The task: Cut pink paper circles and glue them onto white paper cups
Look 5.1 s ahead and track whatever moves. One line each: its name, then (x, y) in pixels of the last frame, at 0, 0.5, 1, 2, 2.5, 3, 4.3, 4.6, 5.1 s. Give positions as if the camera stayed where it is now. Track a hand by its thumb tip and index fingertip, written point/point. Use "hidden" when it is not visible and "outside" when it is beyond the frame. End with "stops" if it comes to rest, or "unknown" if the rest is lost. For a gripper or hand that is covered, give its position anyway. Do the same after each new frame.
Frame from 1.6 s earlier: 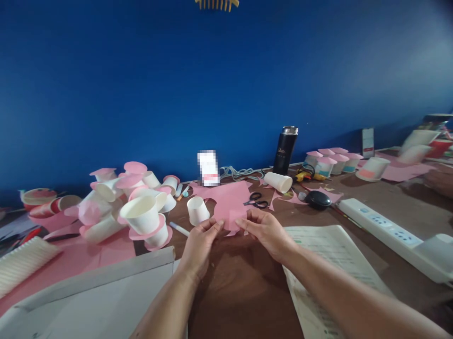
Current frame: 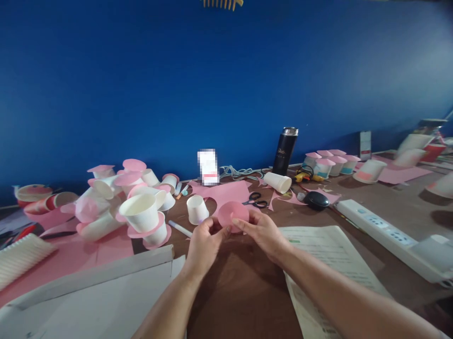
white paper cup: (197, 210) (197, 210) (197, 210) (197, 210) (197, 210) (197, 210) (197, 210) (201, 208) (232, 229)
purple and white glue stick: hidden hidden hidden hidden (243, 212) (244, 208) (256, 196) (255, 197) (265, 197)
left hand: (234, 226)/(230, 223) (237, 232)/(231, 237) (237, 231)/(231, 235) (236, 226)/(228, 219) (224, 225)/(219, 220) (225, 224)/(222, 221) (210, 209)/(185, 195) (209, 208)/(194, 200) (234, 234)/(224, 214)
right hand: (235, 218)/(233, 218) (240, 214)/(241, 216) (240, 213)/(242, 218) (235, 219)/(233, 223) (240, 217)/(247, 207) (245, 205)/(247, 216) (258, 196)/(258, 198) (257, 198)/(254, 201) (261, 200)/(261, 199)

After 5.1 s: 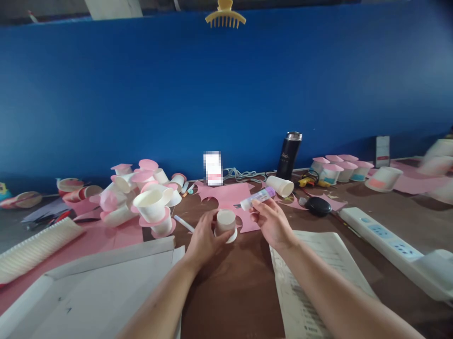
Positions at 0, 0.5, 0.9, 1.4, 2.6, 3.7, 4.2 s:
purple and white glue stick: (258, 198) (242, 208) (244, 207) (248, 203) (246, 207) (239, 215) (246, 204)
left hand: (229, 231)/(222, 212) (231, 233)/(225, 218) (231, 232)/(224, 220) (231, 234)/(224, 217) (232, 232)/(226, 211) (232, 233)/(221, 220) (234, 236)/(230, 218)
right hand: (253, 201)/(255, 200) (235, 215)/(238, 213) (237, 214)/(239, 212) (241, 209)/(243, 207) (237, 216)/(240, 214) (230, 224)/(234, 222) (245, 200)/(245, 208)

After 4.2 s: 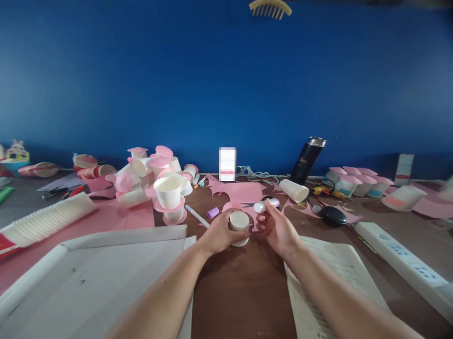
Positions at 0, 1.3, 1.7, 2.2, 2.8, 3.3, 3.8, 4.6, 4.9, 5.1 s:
purple and white glue stick: (266, 204) (266, 208) (264, 209) (266, 208) (270, 208) (266, 211) (263, 214) (265, 214) (268, 212) (259, 220)
left hand: (251, 234)/(247, 215) (247, 234)/(243, 218) (251, 236)/(241, 222) (250, 236)/(243, 211) (250, 237)/(243, 219) (252, 237)/(241, 218) (249, 235)/(238, 217) (249, 236)/(239, 218) (248, 232)/(235, 216) (244, 228)/(233, 216)
right hand: (266, 199)/(264, 207) (258, 212)/(257, 212) (252, 214)/(257, 216) (255, 211)/(258, 212) (257, 212)/(259, 213) (253, 214)/(257, 214) (251, 219)/(256, 216) (253, 217)/(257, 216) (255, 216)/(258, 215) (247, 225)/(251, 220)

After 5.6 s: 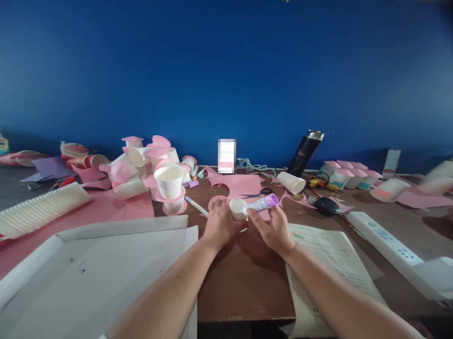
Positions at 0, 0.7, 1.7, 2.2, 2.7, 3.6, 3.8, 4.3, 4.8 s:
purple and white glue stick: (262, 204) (265, 196) (269, 197) (271, 198) (271, 198) (247, 196) (250, 196) (268, 191) (266, 195)
left hand: (245, 221)/(233, 205) (244, 221)/(238, 207) (251, 225)/(238, 210) (249, 228)/(237, 210) (250, 229)/(235, 208) (247, 227)/(237, 214) (248, 228)/(238, 213) (251, 228)/(237, 211) (247, 223)/(234, 209)
right hand: (250, 210)/(252, 206) (254, 202)/(258, 199) (257, 202)/(262, 203) (258, 203)/(262, 203) (258, 203)/(261, 200) (246, 208)/(246, 202) (248, 207)/(249, 201) (272, 188)/(269, 193) (259, 201)/(260, 199)

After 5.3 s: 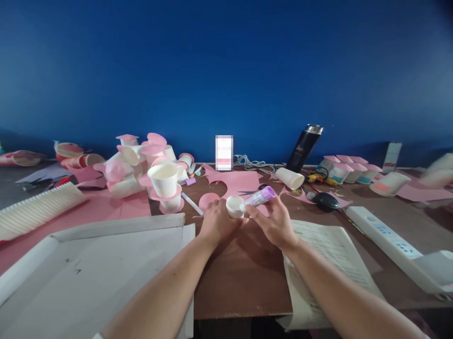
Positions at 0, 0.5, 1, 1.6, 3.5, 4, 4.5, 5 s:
white paper cup: (235, 208) (234, 208) (235, 208) (239, 212) (243, 219) stops
purple and white glue stick: (258, 198) (255, 201) (272, 190) (265, 191) (278, 187) (293, 186) (284, 190) (282, 192)
purple glue stick cap: (190, 182) (190, 182) (190, 182) (190, 182) hidden (234, 184) (241, 193) (242, 193)
left hand: (242, 218)/(229, 204) (242, 218)/(229, 204) (242, 221)/(230, 194) (244, 220)/(235, 204) (220, 174)/(217, 175) (237, 187)/(228, 179) (241, 197)/(236, 186) (242, 198)/(237, 187)
right hand: (248, 206)/(253, 199) (247, 207)/(253, 200) (262, 192)/(265, 191) (257, 196)/(257, 193) (263, 191)/(266, 196) (280, 188)/(274, 184) (273, 194)/(269, 188) (270, 196)/(268, 189)

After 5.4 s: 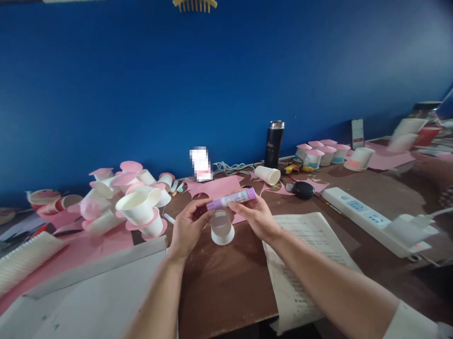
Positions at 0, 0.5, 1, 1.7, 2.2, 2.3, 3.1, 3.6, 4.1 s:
pink paper circle: hidden hidden hidden (201, 221) (201, 219) (201, 218) (219, 214) (221, 217) (221, 218)
purple and white glue stick: (238, 197) (236, 197) (236, 199) (241, 194) (247, 185) stops
purple glue stick cap: (214, 204) (213, 206) (214, 207) (238, 192) (234, 185) stops
left hand: (214, 210)/(211, 200) (215, 211)/(211, 200) (216, 213)/(213, 201) (199, 219)/(199, 218) (201, 219)/(200, 220) (197, 217)/(198, 219) (206, 210)/(204, 212) (210, 212)/(204, 213) (212, 212)/(208, 215)
right hand: (232, 202)/(231, 199) (231, 202)/(232, 205) (229, 205)/(229, 207) (246, 191)/(245, 194) (241, 194)/(243, 197) (239, 195)/(242, 197) (232, 197)/(230, 204) (224, 210)/(227, 215) (223, 214)/(225, 217)

